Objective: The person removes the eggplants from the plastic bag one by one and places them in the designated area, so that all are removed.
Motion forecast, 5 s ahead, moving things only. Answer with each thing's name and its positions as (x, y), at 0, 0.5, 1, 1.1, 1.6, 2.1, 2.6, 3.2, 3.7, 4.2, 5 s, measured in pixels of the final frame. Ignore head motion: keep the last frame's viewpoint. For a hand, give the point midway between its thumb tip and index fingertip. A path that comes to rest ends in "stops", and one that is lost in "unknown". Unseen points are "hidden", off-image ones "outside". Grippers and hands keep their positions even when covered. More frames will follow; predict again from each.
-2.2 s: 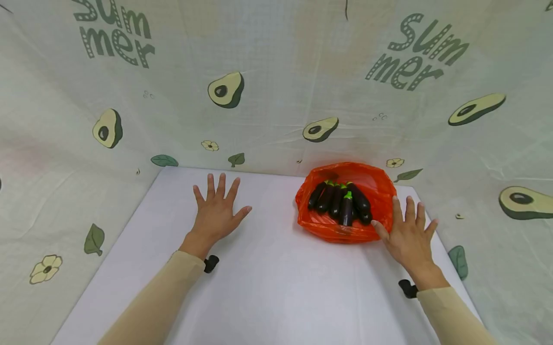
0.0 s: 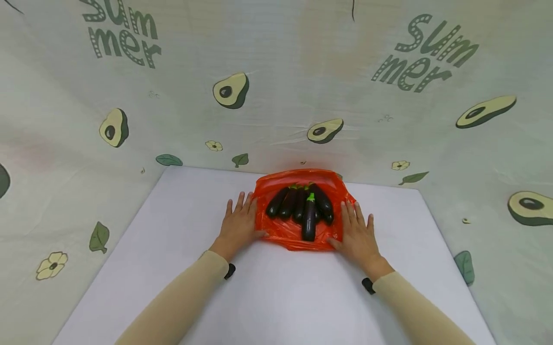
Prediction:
red plastic bag: (302, 211) (290, 219) stops
dark purple eggplant: (309, 218) (296, 225) (297, 225) (297, 226) (298, 224) (298, 224) (298, 224) (298, 224) (298, 224) (297, 225) (295, 221)
dark purple eggplant: (288, 203) (274, 210) (274, 211) (275, 212) (277, 207) stops
dark purple eggplant: (299, 204) (286, 212) stops
left hand: (262, 217) (249, 231) (249, 229) unknown
right hand: (339, 224) (328, 231) (335, 230) (336, 231) unknown

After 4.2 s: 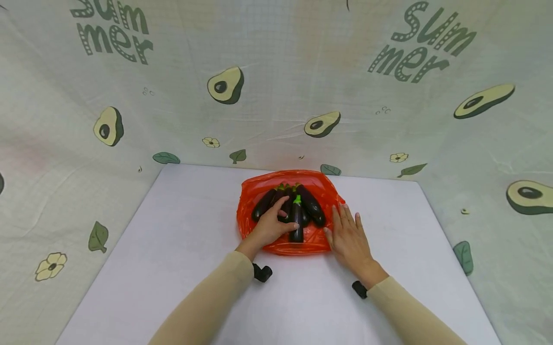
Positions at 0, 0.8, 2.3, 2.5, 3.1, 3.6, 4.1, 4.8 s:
dark purple eggplant: (296, 219) (294, 215) (228, 188) (217, 190) (224, 202) (228, 206) stops
left hand: (296, 212) (294, 207) (229, 176) (219, 179) (227, 192) (232, 196) stops

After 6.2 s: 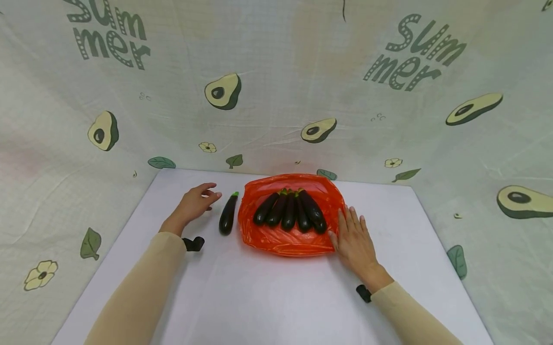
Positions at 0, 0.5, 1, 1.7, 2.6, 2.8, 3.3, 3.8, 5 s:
dark purple eggplant: (276, 210) (276, 210) (276, 210) (275, 215) (281, 223) (282, 224) (280, 222) (282, 215) (262, 205)
left hand: (218, 191) (250, 183) (287, 192) (286, 199) (289, 210) (290, 211) (288, 207) (286, 203) (262, 195)

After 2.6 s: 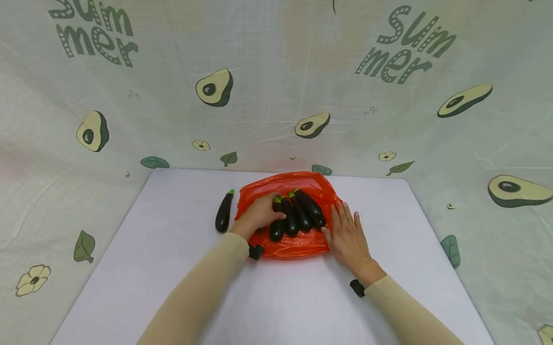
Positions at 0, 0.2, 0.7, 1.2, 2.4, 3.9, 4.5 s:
dark purple eggplant: (277, 219) (278, 220) (277, 219) (278, 211) (258, 202) (205, 208) (209, 210)
left hand: (285, 206) (286, 207) (283, 204) (282, 199) (257, 192) (207, 196) (210, 199)

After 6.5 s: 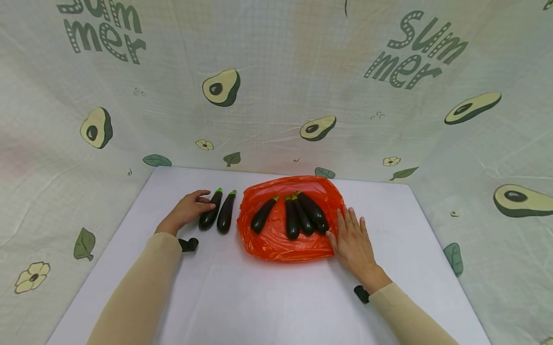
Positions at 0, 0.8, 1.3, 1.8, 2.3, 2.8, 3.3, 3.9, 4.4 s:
left hand: (211, 199) (209, 194) (222, 181) (260, 195) (289, 201) (297, 201) stops

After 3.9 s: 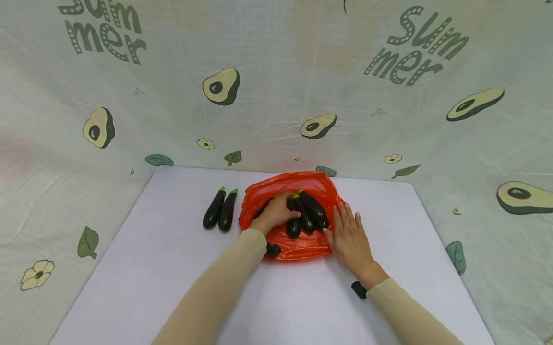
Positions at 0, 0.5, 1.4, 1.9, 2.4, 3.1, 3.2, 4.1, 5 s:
dark purple eggplant: (293, 218) (289, 217) (290, 214) (290, 211) (288, 206) (276, 201) (274, 201) (239, 187) (202, 190)
left hand: (298, 205) (295, 202) (296, 198) (295, 199) (290, 196) (276, 189) (274, 189) (237, 174) (201, 176)

